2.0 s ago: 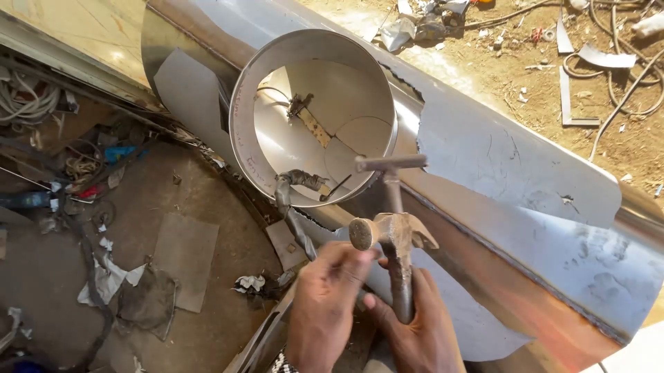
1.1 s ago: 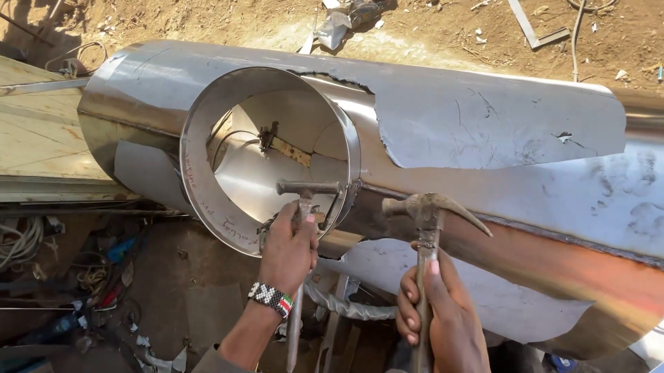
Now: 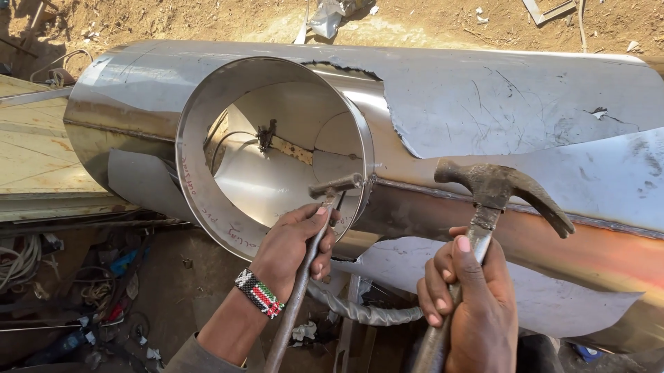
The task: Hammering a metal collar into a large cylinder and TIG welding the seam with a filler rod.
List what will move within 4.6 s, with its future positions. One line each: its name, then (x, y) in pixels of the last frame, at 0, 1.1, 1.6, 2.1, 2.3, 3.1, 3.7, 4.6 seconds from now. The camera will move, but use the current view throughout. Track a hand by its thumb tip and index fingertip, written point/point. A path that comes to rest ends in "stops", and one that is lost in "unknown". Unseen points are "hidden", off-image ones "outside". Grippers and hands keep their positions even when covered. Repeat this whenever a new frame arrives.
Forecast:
claw hammer: (467, 259) (341, 277) (300, 271) (308, 283) (304, 283) (297, 271) (301, 267) (307, 261)
T-shaped metal hammer: (308, 264) (424, 297) (425, 299) (397, 321) (495, 314) (403, 281) (457, 285) (437, 281)
left hand: (325, 210)/(340, 221) (355, 251)/(368, 250) (323, 221)/(321, 231) (326, 223)/(324, 243) (327, 222)/(321, 240) (328, 220)/(328, 224) (334, 213)/(328, 218) (339, 210)/(331, 217)
right hand: (465, 243)/(451, 236) (395, 321)/(375, 278) (425, 289)/(409, 252) (404, 290)/(371, 278) (519, 292)/(475, 271) (395, 261)/(386, 269) (452, 262)/(436, 257) (432, 255)/(414, 252)

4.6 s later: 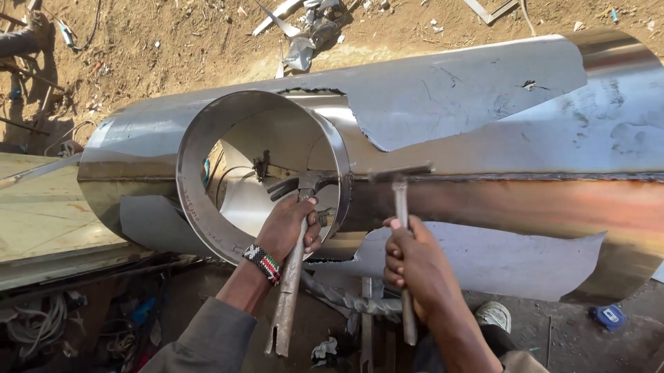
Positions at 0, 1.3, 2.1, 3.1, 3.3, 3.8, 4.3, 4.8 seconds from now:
claw hammer: (296, 249) (282, 256) (279, 258) (287, 251) (289, 248) (288, 244) (282, 251) (289, 329)
T-shaped metal hammer: (404, 243) (422, 237) (428, 236) (414, 226) (416, 224) (380, 246) (413, 235) (481, 199)
left hand: (316, 202)/(310, 209) (308, 206)/(299, 214) (308, 205)/(304, 208) (312, 200)/(308, 205) (315, 200)/(308, 206) (312, 199)/(301, 206) (303, 200)/(299, 212) (297, 292)/(309, 275)
right hand: (395, 222)/(382, 224) (418, 216)/(410, 225) (411, 217)/(409, 224) (395, 223)/(399, 215) (397, 201)/(392, 205) (351, 224)/(356, 237) (372, 223)/(378, 234) (469, 225)/(452, 189)

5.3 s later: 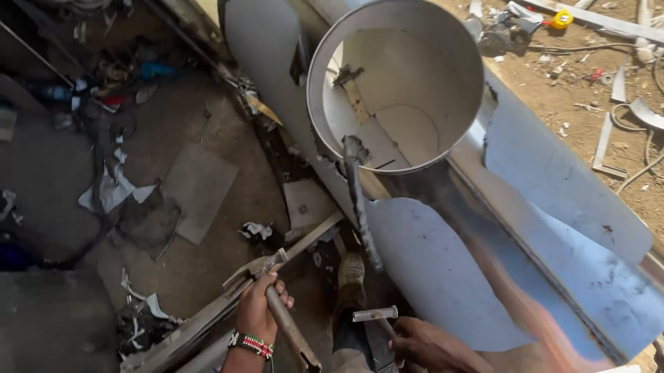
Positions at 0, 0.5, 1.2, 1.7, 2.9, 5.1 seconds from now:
claw hammer: (278, 306) (280, 321) (209, 228) (224, 228) stops
T-shaped metal hammer: (394, 337) (348, 289) (253, 212) (247, 212) stops
TIG welding torch with wrapped cable: (354, 151) (354, 151) hidden hidden (374, 153) outside
left hand: (276, 273)/(281, 270) (267, 291)/(266, 290) (192, 219)/(190, 215) (228, 245)/(232, 242) (287, 258)/(300, 264) unknown
right hand: (394, 356)/(404, 359) (323, 289)/(323, 292) (228, 223)/(228, 221) (315, 217)/(315, 221) (301, 163)/(296, 160) outside

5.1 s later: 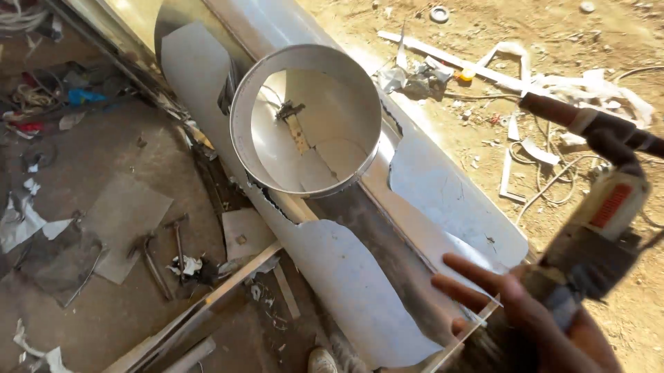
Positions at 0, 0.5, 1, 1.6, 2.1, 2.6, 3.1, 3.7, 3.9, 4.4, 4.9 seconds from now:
TIG welding torch with wrapped cable: (586, 233) (569, 154) (508, 127) (458, 105) (452, 94) stops
thin filler rod: hidden (449, 221) (399, 185) (406, 159) (411, 151) (410, 149) (408, 149) (406, 152) (407, 151) (409, 149) (417, 144)
right hand: (523, 285)/(477, 265) (571, 171)/(539, 170) unknown

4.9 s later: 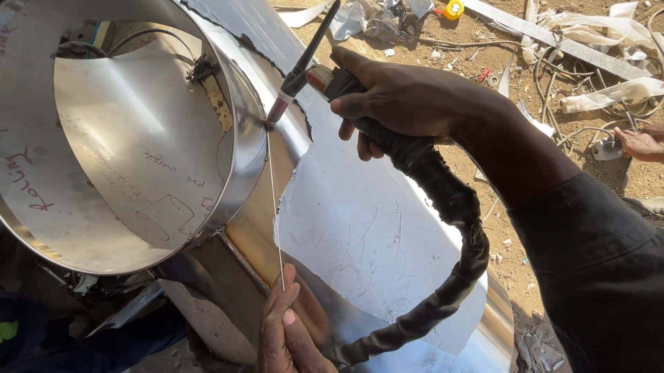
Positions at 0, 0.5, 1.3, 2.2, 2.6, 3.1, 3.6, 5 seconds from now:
TIG welding torch with wrapped cable: (353, 98) (352, 90) (354, 90) (354, 89) (357, 101) (354, 94) (352, 100) (354, 112)
thin filler rod: (276, 212) (277, 208) (274, 210) (276, 213) (280, 213) (277, 226) (278, 218) (276, 229)
left hand: (282, 319)/(299, 287) (288, 314)/(300, 287) (286, 313)/(297, 288) (296, 305)/(292, 286) (287, 319)/(300, 288) (297, 336)/(303, 304) (290, 330)/(302, 296) (284, 336)/(296, 304)
right hand: (335, 108)/(330, 55) (334, 100)/(334, 58) (330, 96)/(334, 87) (331, 97)/(341, 90) (335, 102)/(334, 92) (329, 99)/(334, 91) (329, 107)/(334, 100) (332, 117)/(331, 91)

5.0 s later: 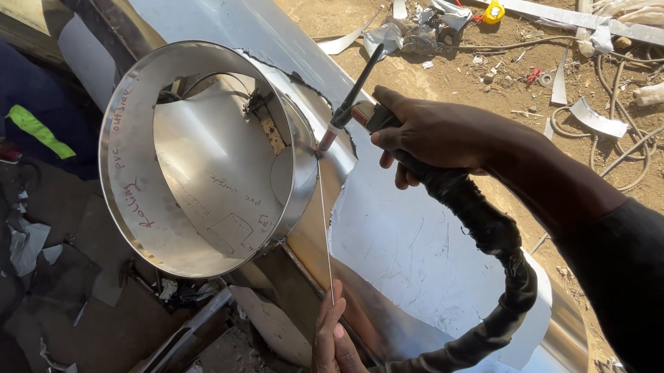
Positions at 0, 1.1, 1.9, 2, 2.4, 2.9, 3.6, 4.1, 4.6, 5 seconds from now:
TIG welding torch with wrapped cable: (390, 131) (391, 151) (392, 147) (394, 148) (396, 147) (398, 152) (394, 148) (394, 146) (395, 145) (397, 152)
thin filler rod: (327, 236) (329, 244) (324, 243) (325, 244) (324, 247) (330, 260) (324, 248) (322, 243) (320, 242) (324, 261)
left hand: (337, 331)/(347, 303) (334, 338)/(348, 310) (334, 343)/(345, 310) (336, 342)/(345, 309) (334, 338)/(345, 308) (337, 342)/(346, 312) (332, 347)/(345, 314) (330, 337)/(341, 306) stops
right hand: (371, 137)/(369, 114) (378, 159)/(373, 146) (374, 155)/(378, 105) (376, 155)/(379, 109) (376, 156)/(376, 108) (385, 161)/(380, 155) (375, 159)/(379, 107) (376, 159)/(375, 108) (378, 159)/(375, 111) (381, 164)/(380, 152)

